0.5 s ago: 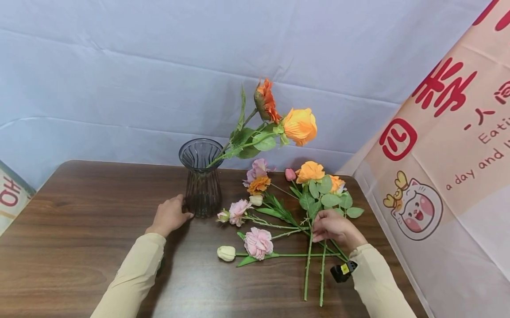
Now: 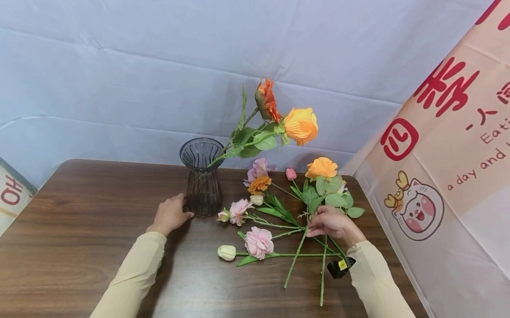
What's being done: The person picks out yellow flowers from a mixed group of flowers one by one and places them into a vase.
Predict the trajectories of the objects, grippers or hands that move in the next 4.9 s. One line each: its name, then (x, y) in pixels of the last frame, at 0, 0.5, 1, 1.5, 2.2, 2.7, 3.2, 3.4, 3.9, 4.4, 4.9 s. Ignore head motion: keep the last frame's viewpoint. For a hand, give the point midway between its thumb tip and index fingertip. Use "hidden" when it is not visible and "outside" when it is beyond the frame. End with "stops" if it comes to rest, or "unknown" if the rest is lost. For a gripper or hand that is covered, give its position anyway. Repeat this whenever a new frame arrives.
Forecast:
large yellow-orange rose: (317, 197) (318, 196) (319, 195) (321, 193) (322, 191) (324, 192) (324, 192) (323, 192) (323, 189) (324, 185) (324, 176)
right hand: (317, 221) (313, 219) (311, 217) (310, 212) (306, 209) (304, 203) (305, 201) (304, 202) (304, 199) (306, 193) (303, 184)

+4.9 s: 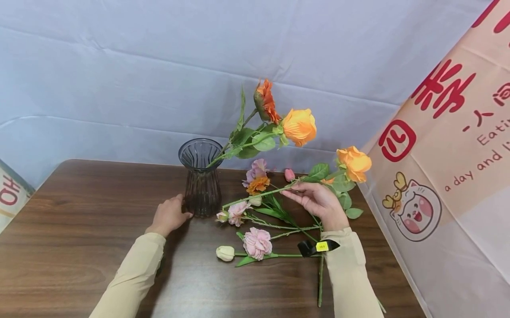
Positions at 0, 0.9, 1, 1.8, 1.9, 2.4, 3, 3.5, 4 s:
large yellow-orange rose: (323, 177) (322, 157) (322, 156) (324, 156) (323, 155) (324, 150) (319, 138) (311, 132) (306, 126)
right hand: (302, 184) (300, 163) (299, 161) (297, 159) (296, 158) (292, 153) (279, 146) (270, 144) (266, 136)

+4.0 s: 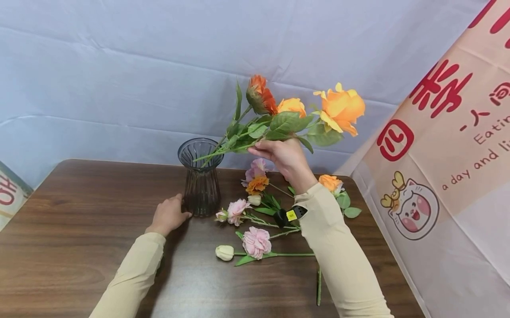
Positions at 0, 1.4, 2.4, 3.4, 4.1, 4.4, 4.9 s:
large yellow-orange rose: (304, 125) (280, 116) (268, 123) (264, 127) stops
right hand: (265, 136) (244, 139) (237, 148) (238, 152) (249, 153) (255, 157) (269, 170)

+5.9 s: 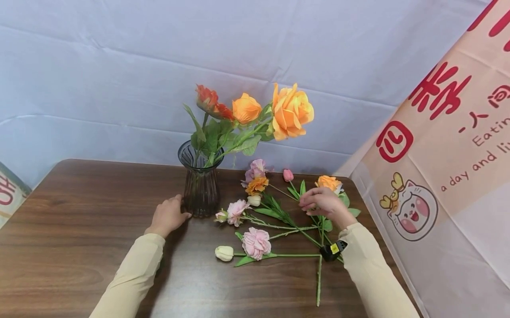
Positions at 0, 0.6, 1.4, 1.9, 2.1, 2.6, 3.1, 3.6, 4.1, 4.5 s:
smaller yellow-orange rose: (327, 212) (327, 212) (327, 212) (327, 210) (327, 210) (329, 211) (329, 209) (330, 205) (333, 205) (335, 203)
right hand: (306, 199) (325, 220) (327, 234) (325, 235) (326, 235) (327, 235) (326, 232) (326, 230) (327, 226) (325, 221)

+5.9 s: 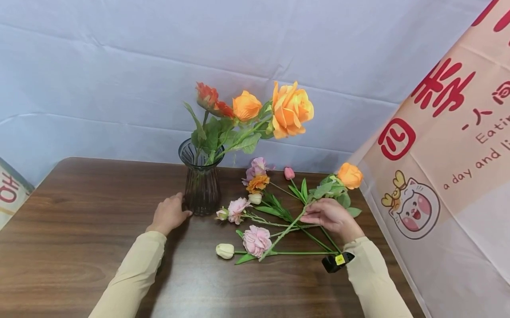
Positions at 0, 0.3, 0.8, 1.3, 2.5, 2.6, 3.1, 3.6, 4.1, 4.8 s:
smaller yellow-orange rose: (324, 194) (323, 194) (321, 192) (322, 188) (321, 186) (320, 186) (317, 185) (309, 182) (307, 176) (306, 166)
right hand: (312, 209) (310, 208) (308, 203) (308, 199) (301, 197) (301, 196) (299, 193) (293, 189) (293, 181) (294, 168)

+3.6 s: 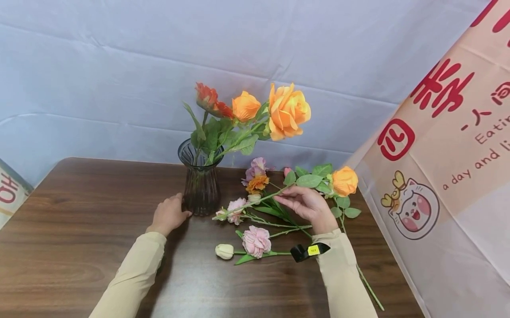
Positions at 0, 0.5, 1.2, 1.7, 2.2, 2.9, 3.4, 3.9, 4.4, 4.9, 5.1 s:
smaller yellow-orange rose: (308, 183) (306, 176) (306, 167) (307, 160) (308, 158) (310, 151) (311, 139) (302, 130) (290, 128) (281, 126) (275, 127)
right hand: (292, 189) (292, 181) (294, 169) (294, 159) (290, 154) (285, 149) (279, 141) (269, 133) (258, 132) (249, 140) (244, 144)

